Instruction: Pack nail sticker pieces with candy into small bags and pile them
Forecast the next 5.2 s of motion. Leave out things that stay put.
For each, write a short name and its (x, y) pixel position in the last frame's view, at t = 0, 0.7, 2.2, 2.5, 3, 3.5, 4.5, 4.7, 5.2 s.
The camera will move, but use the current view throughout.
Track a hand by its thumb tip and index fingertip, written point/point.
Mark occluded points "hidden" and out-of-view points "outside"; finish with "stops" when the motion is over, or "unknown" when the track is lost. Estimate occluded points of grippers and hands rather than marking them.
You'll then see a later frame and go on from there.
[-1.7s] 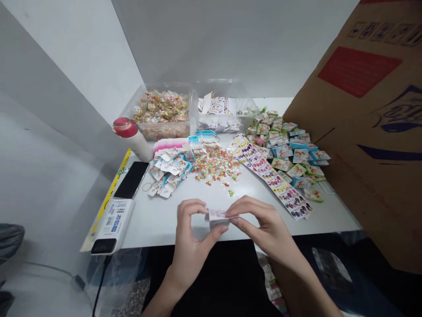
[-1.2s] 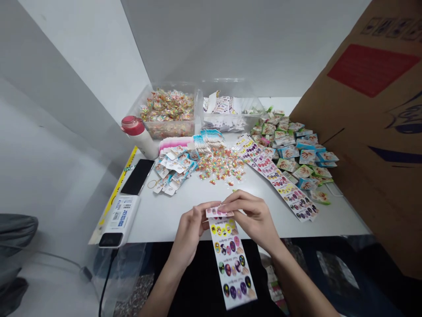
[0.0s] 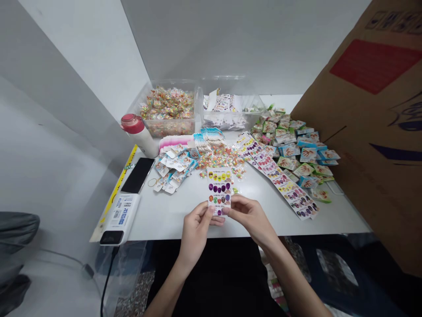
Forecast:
nail sticker sheet: (220, 195) (220, 240) (219, 208) (217, 208) (215, 212) (212, 205) (220, 208) (223, 207) (227, 205)
small blue and white packet: hidden hidden hidden hidden hidden hidden hidden (172, 164) (212, 203)
green wrapped candy: (235, 190) (235, 190) (235, 190) (235, 190) (235, 190) (235, 190) (224, 205) (227, 204) (232, 205)
left hand: (215, 206)/(218, 206) (205, 206)/(215, 208) (220, 212)/(219, 204) (216, 211)/(210, 197) (203, 204)/(213, 201) (212, 204)/(212, 202) (201, 192)/(198, 181) (189, 167)/(183, 154) (217, 204)/(211, 193)
right hand: (223, 210)/(222, 205) (235, 225)/(220, 218) (220, 208)/(223, 208) (223, 211)/(220, 204) (228, 220)/(215, 209) (217, 198)/(216, 194) (222, 210)/(223, 208) (224, 207)/(226, 206) (231, 207)/(230, 204)

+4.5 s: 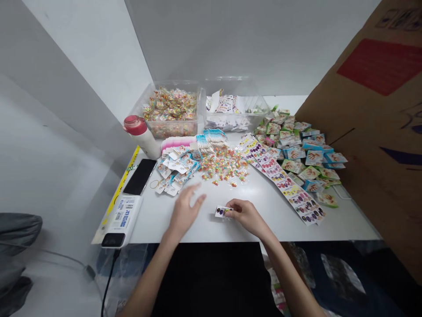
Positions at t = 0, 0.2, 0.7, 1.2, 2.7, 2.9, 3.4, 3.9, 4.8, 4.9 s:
nail sticker sheet: (223, 212) (226, 210) (231, 210) (235, 208) hidden hidden hidden hidden hidden hidden
small blue and white packet: hidden (175, 167) (221, 207) (220, 217) (235, 230) (237, 232) (232, 232) (233, 234) (320, 159) (320, 159)
green wrapped candy: (228, 210) (231, 208) (238, 211) (241, 209) hidden hidden hidden hidden hidden hidden
left hand: (204, 195)/(201, 183) (192, 169)/(186, 156) (221, 208)/(214, 197) (222, 215)/(223, 206) (229, 228)/(224, 217) (231, 231)/(230, 228) (229, 227)/(224, 221) (230, 227)/(225, 213) (222, 214)/(219, 204) (223, 215)/(220, 205)
right hand: (225, 214)/(226, 212) (228, 211)/(229, 210) (235, 213)/(234, 209) (237, 210)/(235, 206) (239, 224)/(230, 218) (239, 225)/(234, 211) (231, 223)/(232, 223) (234, 226)/(237, 227) (293, 165)/(297, 162) (277, 177)/(283, 172)

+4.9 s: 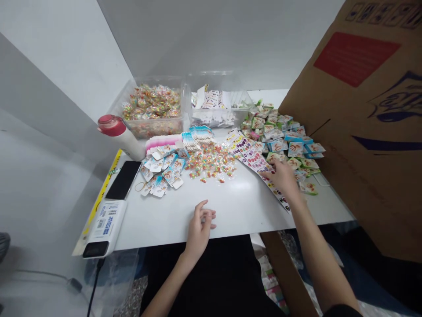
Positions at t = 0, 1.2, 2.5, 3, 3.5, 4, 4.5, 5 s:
nail sticker sheet: (280, 188) (220, 215) (206, 202) (208, 238) (209, 215) (205, 216) (195, 208) (205, 206)
yellow-green wrapped candy: hidden hidden hidden hidden hidden hidden (221, 168) (212, 201)
left hand: (209, 212)/(207, 202) (215, 219)/(206, 200) (212, 215)/(217, 208) (199, 210)/(206, 200) (212, 217)/(216, 208) (206, 210)/(205, 201) (198, 204)/(198, 203) (207, 207)/(207, 200)
right hand: (261, 170)/(267, 165) (223, 213)/(218, 212) (214, 211)/(213, 193) (220, 231)/(207, 218) (214, 211)/(210, 202) (218, 193)/(210, 190) (217, 168)/(219, 169) (213, 203)/(212, 193)

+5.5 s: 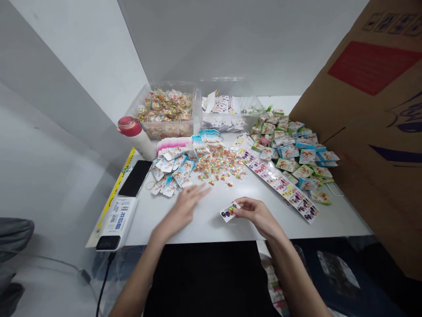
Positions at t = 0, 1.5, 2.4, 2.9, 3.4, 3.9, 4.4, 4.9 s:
nail sticker sheet: (229, 212) (229, 215) (226, 225) hidden hidden hidden hidden hidden
small blue and white packet: hidden (222, 229) (222, 234) (222, 233) (220, 233) (226, 236) (226, 240) (225, 243)
left hand: (196, 203)/(211, 189) (226, 223)/(224, 215) (229, 229)/(225, 220) (230, 233)/(228, 233) (228, 231)/(227, 229) (226, 237)/(218, 228) (227, 236)/(220, 229) (226, 238)/(216, 224)
right hand: (234, 210)/(233, 205) (233, 210)/(235, 207) (232, 222)/(232, 226) (235, 225)/(230, 231) (230, 223)/(228, 232) (231, 226)/(224, 210) (228, 230)/(228, 228) (228, 233)/(226, 232)

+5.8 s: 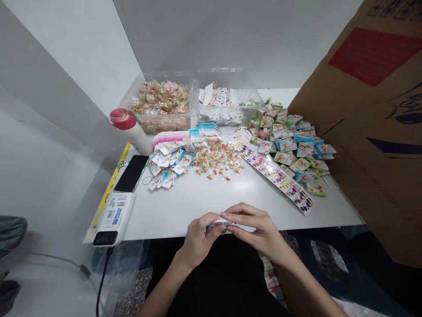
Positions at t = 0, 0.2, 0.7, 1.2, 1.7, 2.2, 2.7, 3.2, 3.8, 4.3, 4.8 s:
nail sticker sheet: (290, 188) (290, 188) (290, 188) (296, 185) (262, 166) (230, 223) (226, 253) (216, 207) (213, 225) (219, 226) (218, 207)
small blue and white packet: (221, 225) (222, 221) (306, 137) stops
left hand: (223, 227)/(223, 224) (222, 220)/(223, 215) (219, 206)/(213, 191) (219, 207)/(216, 192) (243, 226)/(241, 205) (221, 222)/(206, 205) (203, 202)/(214, 198) (215, 207)/(215, 200) (212, 207)/(210, 198) (207, 204)/(209, 195) (211, 210)/(215, 202)
right hand: (231, 229)/(220, 214) (231, 227)/(220, 214) (294, 141)/(301, 133) (274, 168)/(275, 167) (264, 197)/(275, 168) (238, 220)/(233, 221) (229, 204)/(219, 203) (223, 212)/(215, 205) (226, 211)/(218, 209) (230, 220)/(217, 210) (221, 210)/(226, 203)

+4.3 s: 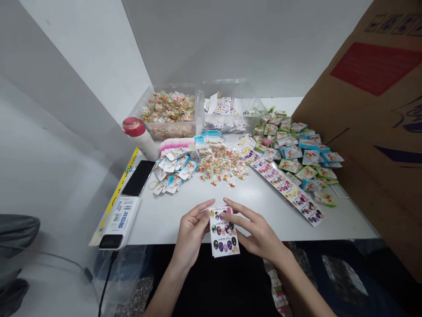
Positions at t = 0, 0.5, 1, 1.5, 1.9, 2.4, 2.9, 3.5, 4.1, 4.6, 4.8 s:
nail sticker sheet: (224, 232) (223, 212) (216, 216) (211, 206) (208, 201) (214, 205) (225, 199) (223, 195) (226, 207) (223, 210) (222, 212)
small blue and white packet: hidden hidden hidden hidden hidden (181, 164) (182, 165) (216, 210) (218, 218) stops
green and orange wrapped candy: hidden hidden hidden hidden (219, 170) (219, 203) (229, 198) (228, 195) (230, 204) (226, 209) (224, 211)
left hand: (211, 210)/(214, 201) (216, 216)/(220, 208) (216, 214)/(213, 204) (210, 203)/(209, 199) (208, 197)/(205, 193) (214, 203)/(211, 200) (193, 177)/(185, 166) (227, 219)/(215, 203) (224, 229)/(219, 200) (228, 219)/(224, 202) (227, 218)/(223, 200)
right hand: (235, 227)/(221, 216) (225, 216)/(230, 209) (223, 212)/(217, 210) (215, 200)/(213, 208) (217, 171)/(217, 169) (217, 206)/(216, 198) (226, 201)/(226, 197) (226, 199)/(223, 196) (228, 209)/(226, 203) (228, 212)/(225, 201) (228, 210)/(223, 211)

